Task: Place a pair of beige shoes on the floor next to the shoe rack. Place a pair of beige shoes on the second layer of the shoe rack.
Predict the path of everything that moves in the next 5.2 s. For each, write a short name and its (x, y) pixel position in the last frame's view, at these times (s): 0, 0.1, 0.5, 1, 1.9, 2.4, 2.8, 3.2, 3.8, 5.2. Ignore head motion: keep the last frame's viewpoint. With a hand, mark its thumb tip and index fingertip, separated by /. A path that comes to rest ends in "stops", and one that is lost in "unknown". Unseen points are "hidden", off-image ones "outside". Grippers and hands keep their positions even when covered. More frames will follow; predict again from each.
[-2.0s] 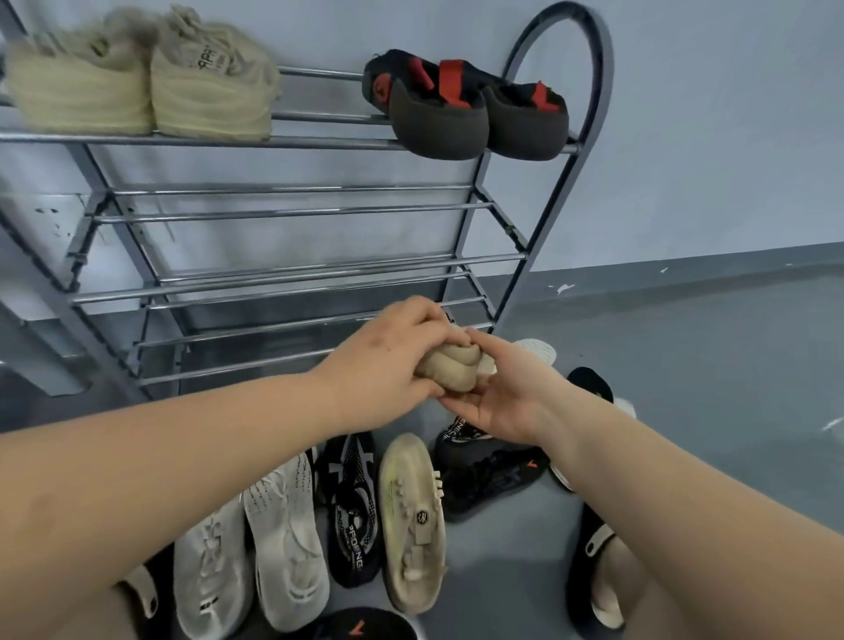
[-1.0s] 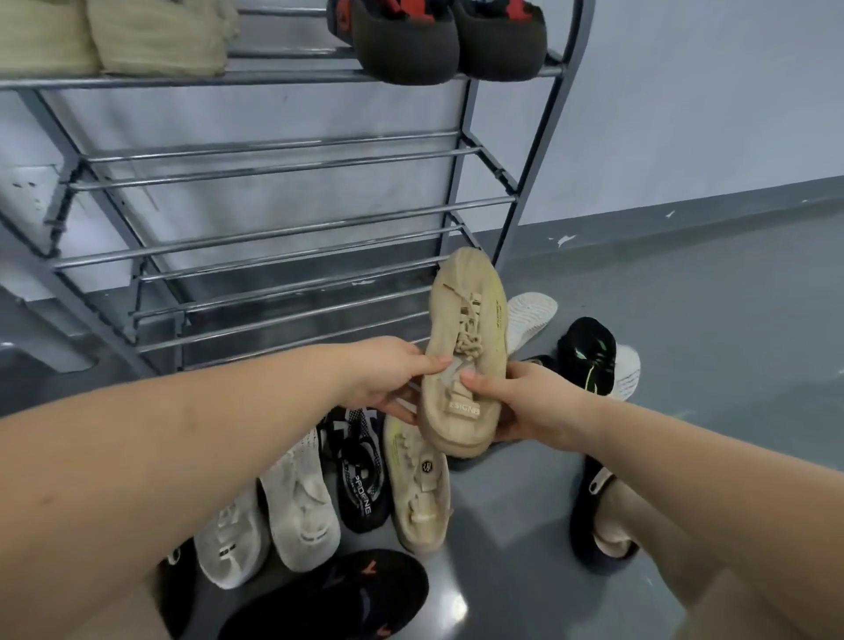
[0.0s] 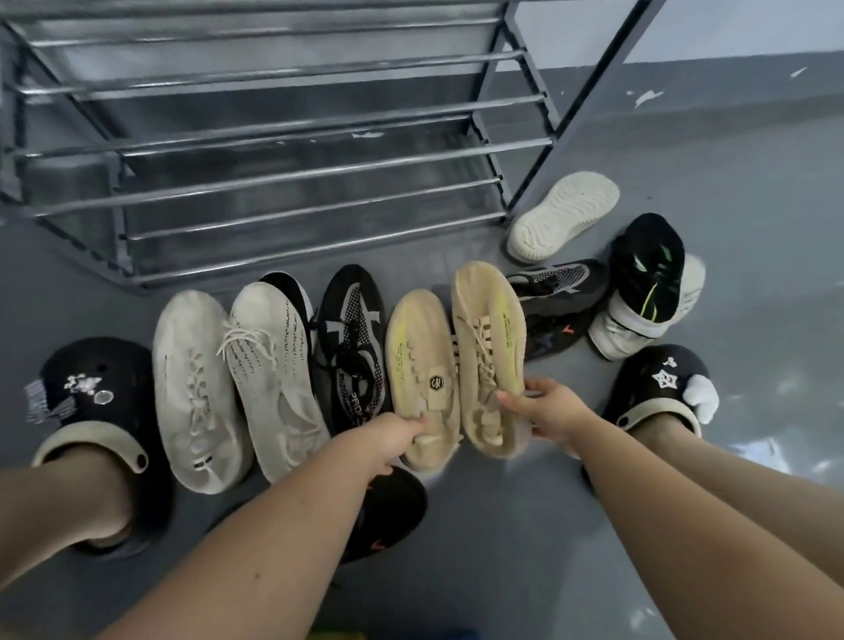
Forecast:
beige sneaker: (489, 356) (484, 358) (490, 355) (497, 346) (597, 160) outside outside outside outside outside
beige sneaker with round logo: (423, 376) (423, 377) (429, 375) (418, 360) (397, 138) outside outside outside outside outside
left hand: (431, 415)/(406, 424) (432, 408)/(408, 421) (434, 415)/(399, 425) (405, 388)/(393, 388) (348, 202)/(369, 245) outside outside outside outside outside
right hand: (490, 397)/(509, 386) (488, 400)/(507, 391) (504, 380)/(513, 387) (521, 354)/(514, 364) (703, 151)/(630, 220) outside/(348, 22) outside outside (9, 83)/outside (108, 74)/outside

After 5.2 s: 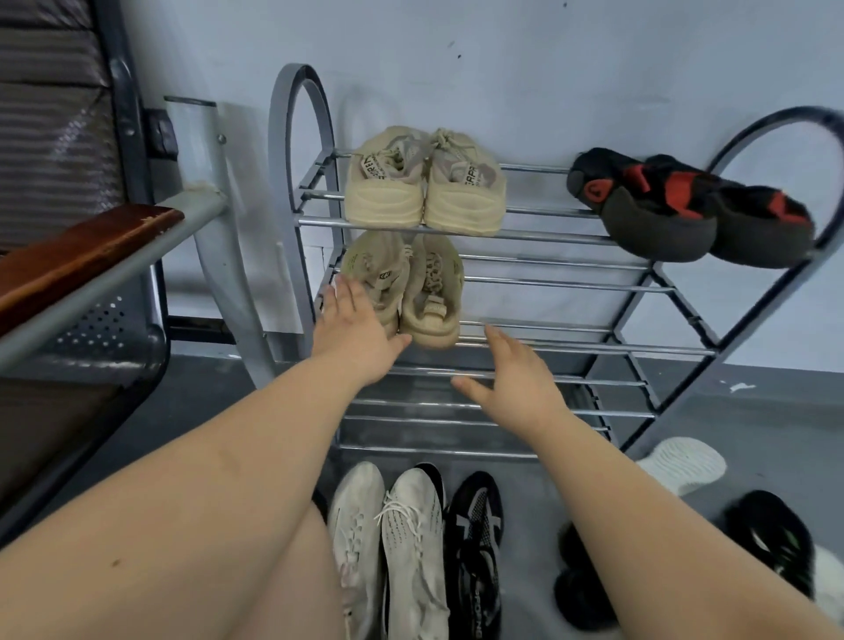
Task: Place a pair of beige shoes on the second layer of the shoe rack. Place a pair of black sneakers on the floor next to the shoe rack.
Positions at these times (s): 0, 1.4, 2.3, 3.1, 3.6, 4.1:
black sneaker with gray pattern: (629, 539) (629, 539) (632, 539) (575, 552) (545, 508) (539, 549)
black sneaker with gray pattern: (475, 554) (475, 554) (475, 554) (475, 554) (483, 536) (478, 546)
left hand: (408, 329)/(349, 268) (610, 524)/(601, 469) (609, 537)/(588, 539) (525, 527)/(528, 541) (500, 523)/(489, 528) (476, 564)/(462, 576)
right hand: (451, 373)/(487, 319) (750, 533)/(747, 490) (665, 527)/(700, 520) (647, 489)/(656, 504) (535, 533)/(542, 532) (529, 590)/(540, 576)

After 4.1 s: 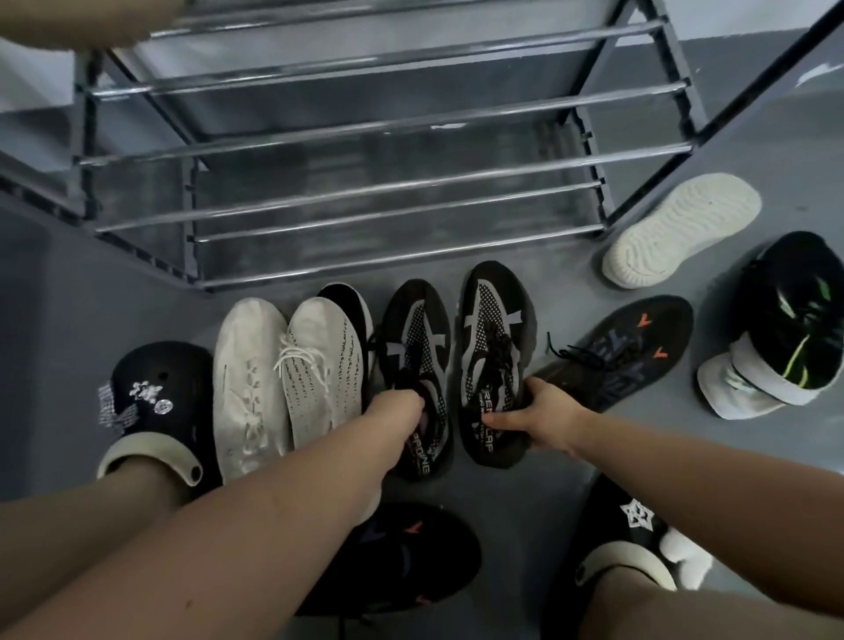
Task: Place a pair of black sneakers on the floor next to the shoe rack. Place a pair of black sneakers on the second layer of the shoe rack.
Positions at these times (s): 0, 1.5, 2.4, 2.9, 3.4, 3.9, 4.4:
black sneaker with gray pattern: (496, 360) outside hidden outside outside hidden outside
black sneaker with gray pattern: (417, 373) (643, 317) (726, 23) outside outside outside outside
left hand: (412, 399)/(401, 406) (616, 319)/(642, 339) outside outside outside outside (807, 94)/outside
right hand: (479, 419)/(496, 392) outside/(832, 400) outside outside outside outside outside

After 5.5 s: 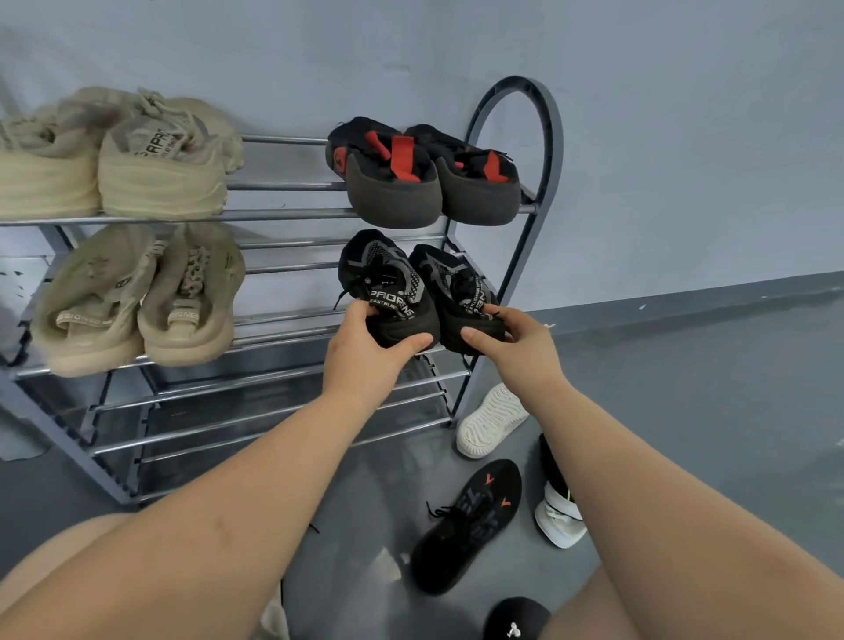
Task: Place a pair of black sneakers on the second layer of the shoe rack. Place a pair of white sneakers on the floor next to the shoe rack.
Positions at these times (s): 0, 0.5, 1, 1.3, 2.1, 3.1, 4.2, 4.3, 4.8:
black sneaker with gray pattern: (456, 297) (450, 277) (453, 276) (449, 273) (447, 277) (447, 277) hidden hidden hidden
left hand: (430, 331)/(390, 303) (424, 308)/(389, 286) (426, 311)/(385, 286) (426, 315)/(377, 271) (395, 404)/(355, 326) (407, 513)/(400, 440) (466, 461)/(446, 443) (465, 453)/(446, 438) (469, 435)/(466, 442)
right hand: (462, 329)/(479, 306) (451, 309)/(468, 288) (453, 307)/(465, 287) (452, 310)/(471, 277) (426, 415)/(457, 350) (549, 472)/(541, 408) (493, 443)/(491, 417) (490, 437)/(487, 411) (480, 440)/(474, 406)

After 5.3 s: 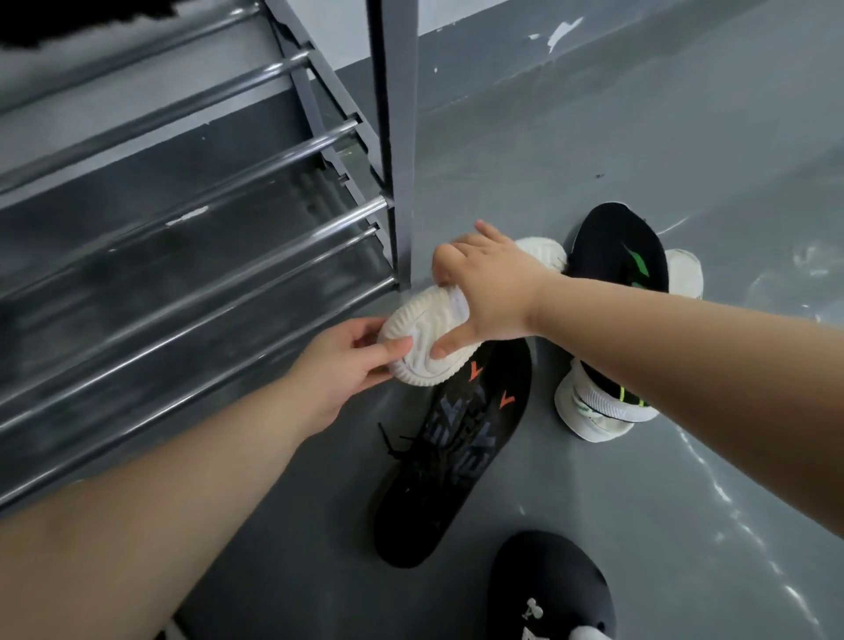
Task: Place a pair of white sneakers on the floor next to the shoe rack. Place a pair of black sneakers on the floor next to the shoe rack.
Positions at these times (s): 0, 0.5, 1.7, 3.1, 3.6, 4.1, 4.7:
white sneaker with ridged sole: (462, 314) (349, 435) (313, 447) (287, 493) stops
black sneaker with green accents: (616, 297) (616, 297) (616, 297) (522, 351) (424, 478) (176, 626) (246, 579)
left hand: (409, 342)/(411, 325) (290, 545)/(258, 488) (283, 558)/(270, 530) (550, 421)/(537, 417) outside outside outside
right hand: (428, 358)/(441, 282) (324, 508)/(334, 412) (377, 485)/(375, 446) (561, 450)/(569, 461) outside outside outside

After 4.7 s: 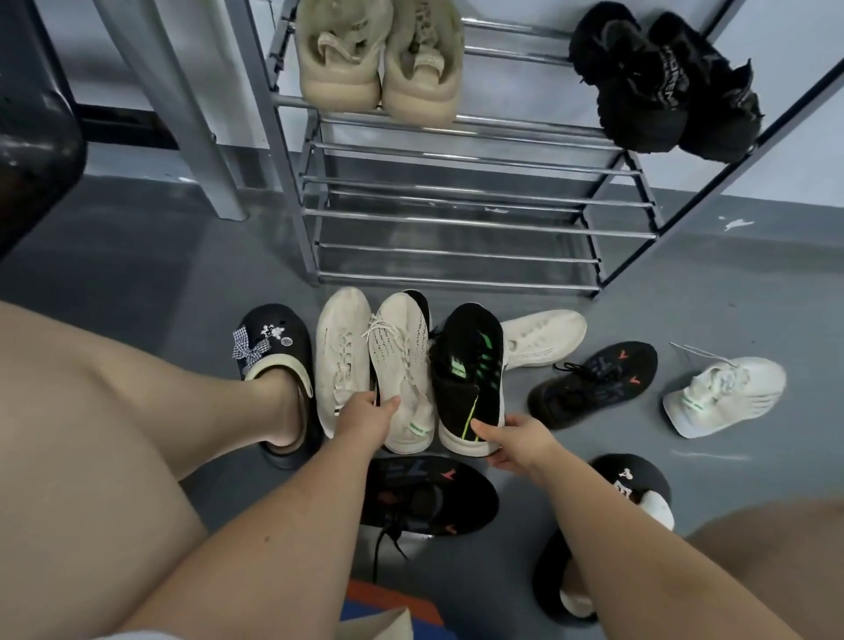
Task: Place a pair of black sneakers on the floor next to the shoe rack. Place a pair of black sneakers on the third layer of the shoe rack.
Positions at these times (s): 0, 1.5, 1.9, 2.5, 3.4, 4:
black sneaker with green accents: (468, 377) (603, 396) (571, 361) (478, 359) (481, 356) (490, 357)
white perforated lace-up sneaker: (401, 372) (464, 381) (489, 430) stops
black sneaker with green accents: (418, 307) (418, 307) (418, 307) (401, 364) (409, 362) (413, 357)
left hand: (398, 395)/(374, 394) (438, 427)/(435, 402) (442, 425)/(433, 404) (390, 430)/(377, 429) (433, 413)/(433, 415) (428, 398)/(427, 399)
right hand: (467, 423)/(481, 427) (590, 427)/(591, 441) (559, 410)/(559, 411) (486, 413)/(496, 406) (484, 412)/(488, 410) (501, 402)/(496, 400)

